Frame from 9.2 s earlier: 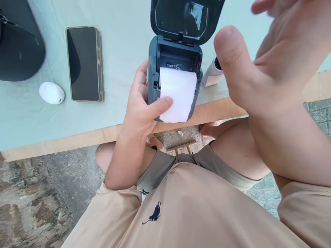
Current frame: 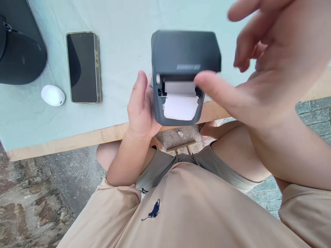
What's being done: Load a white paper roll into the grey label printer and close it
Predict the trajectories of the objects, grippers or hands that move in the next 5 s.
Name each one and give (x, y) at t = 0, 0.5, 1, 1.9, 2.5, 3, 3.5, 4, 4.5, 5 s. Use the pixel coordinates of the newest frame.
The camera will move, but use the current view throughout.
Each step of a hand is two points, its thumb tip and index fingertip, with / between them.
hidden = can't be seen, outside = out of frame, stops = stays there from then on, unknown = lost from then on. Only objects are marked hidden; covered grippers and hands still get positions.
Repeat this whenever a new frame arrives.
grey label printer: (181, 81) (184, 86) (175, 82) (177, 82) (178, 82) (179, 83) (175, 84) (177, 83) stops
white paper roll with small core: (295, 12) (295, 12) (286, 19) (278, 25) (246, 40) (194, 65) (166, 81) (170, 85) (179, 87) (180, 107)
white paper roll with wide black core: (180, 93) (186, 87) (277, 30) (227, 61) stops
left hand: (138, 64)/(175, 71) (163, 80)/(178, 68) (142, 64)/(174, 69) (145, 65)/(173, 67) (146, 70)/(170, 70) (172, 86)/(170, 70) (160, 81)/(166, 70) (171, 91)/(166, 70) (181, 113)/(156, 55) (166, 94)/(161, 61)
right hand: (199, 77)/(194, 36) (185, 90)/(186, 77) (276, 19)/(253, 23) (259, 43)/outside unknown

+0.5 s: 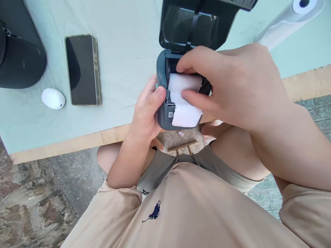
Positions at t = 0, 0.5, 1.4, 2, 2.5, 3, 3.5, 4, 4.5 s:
grey label printer: (182, 87) (174, 84) (176, 83) (177, 84) (178, 84) (173, 85) (175, 84) stops
white paper roll with small core: (290, 22) (284, 22) (279, 23) (244, 41) (192, 68) (166, 84) (169, 88) (177, 89) (178, 110)
white paper roll with wide black core: (185, 88) (277, 28) (226, 61) stops
left hand: (161, 82)/(176, 69) (140, 66)/(172, 70) (142, 67)/(171, 68) (144, 72)/(169, 72) (170, 88)/(168, 72) (158, 83)/(164, 71) (170, 93)/(165, 71) (180, 114)/(154, 57) (164, 96)/(159, 62)
right hand: (184, 91)/(185, 77) (275, 18)/(252, 21) (258, 41)/outside unknown

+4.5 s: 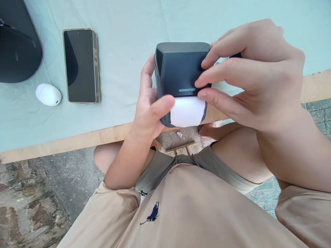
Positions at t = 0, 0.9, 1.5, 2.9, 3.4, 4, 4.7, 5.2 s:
grey label printer: (182, 83) (187, 86) (186, 85) (182, 88) (185, 87) (183, 87) (185, 87) (185, 89)
white paper roll with small core: (187, 109) (188, 116) (185, 115) hidden hidden (281, 20) stops
white paper roll with wide black core: (231, 62) (231, 62) (231, 62) (231, 62) (231, 62) (228, 61) (211, 72) (192, 84)
left hand: (170, 94)/(164, 60) (182, 90)/(178, 66) (151, 66)/(172, 58) (167, 81)/(175, 70) (169, 80)/(177, 70) (170, 81)/(176, 69) (173, 81)/(178, 69) (173, 82)/(177, 73)
right hand: (200, 95)/(196, 86) (193, 94)/(186, 56) (194, 109)/(188, 57) unknown

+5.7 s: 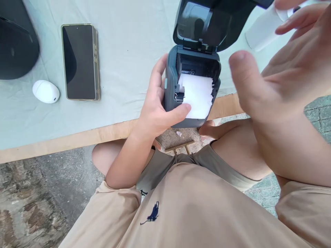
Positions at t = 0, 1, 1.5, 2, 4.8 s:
grey label printer: (192, 85) (194, 83) (192, 83) (184, 78) (185, 79)
white paper roll with wide black core: (196, 90) (196, 111) (194, 112) (182, 104) hidden
left hand: (187, 110)/(172, 55) (179, 123)/(165, 53) (160, 62)/(173, 55) (157, 59)/(165, 49) (166, 64)/(171, 53)
right hand: (249, 64)/(216, 62) (199, 89)/(192, 50) (214, 71)/(193, 47) (204, 76)/(190, 31) unknown

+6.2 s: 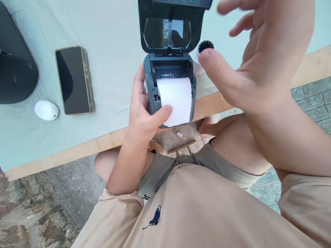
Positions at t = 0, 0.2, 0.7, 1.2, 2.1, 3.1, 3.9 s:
white paper roll with small core: (175, 92) (175, 93) (174, 122) (175, 116) (172, 90) (277, 18) (240, 36)
left hand: (171, 110)/(152, 65) (172, 114)/(152, 63) (154, 110)/(154, 72) (142, 81)/(164, 77) (152, 84)/(161, 74) (148, 84)/(159, 81) (145, 76)/(156, 71)

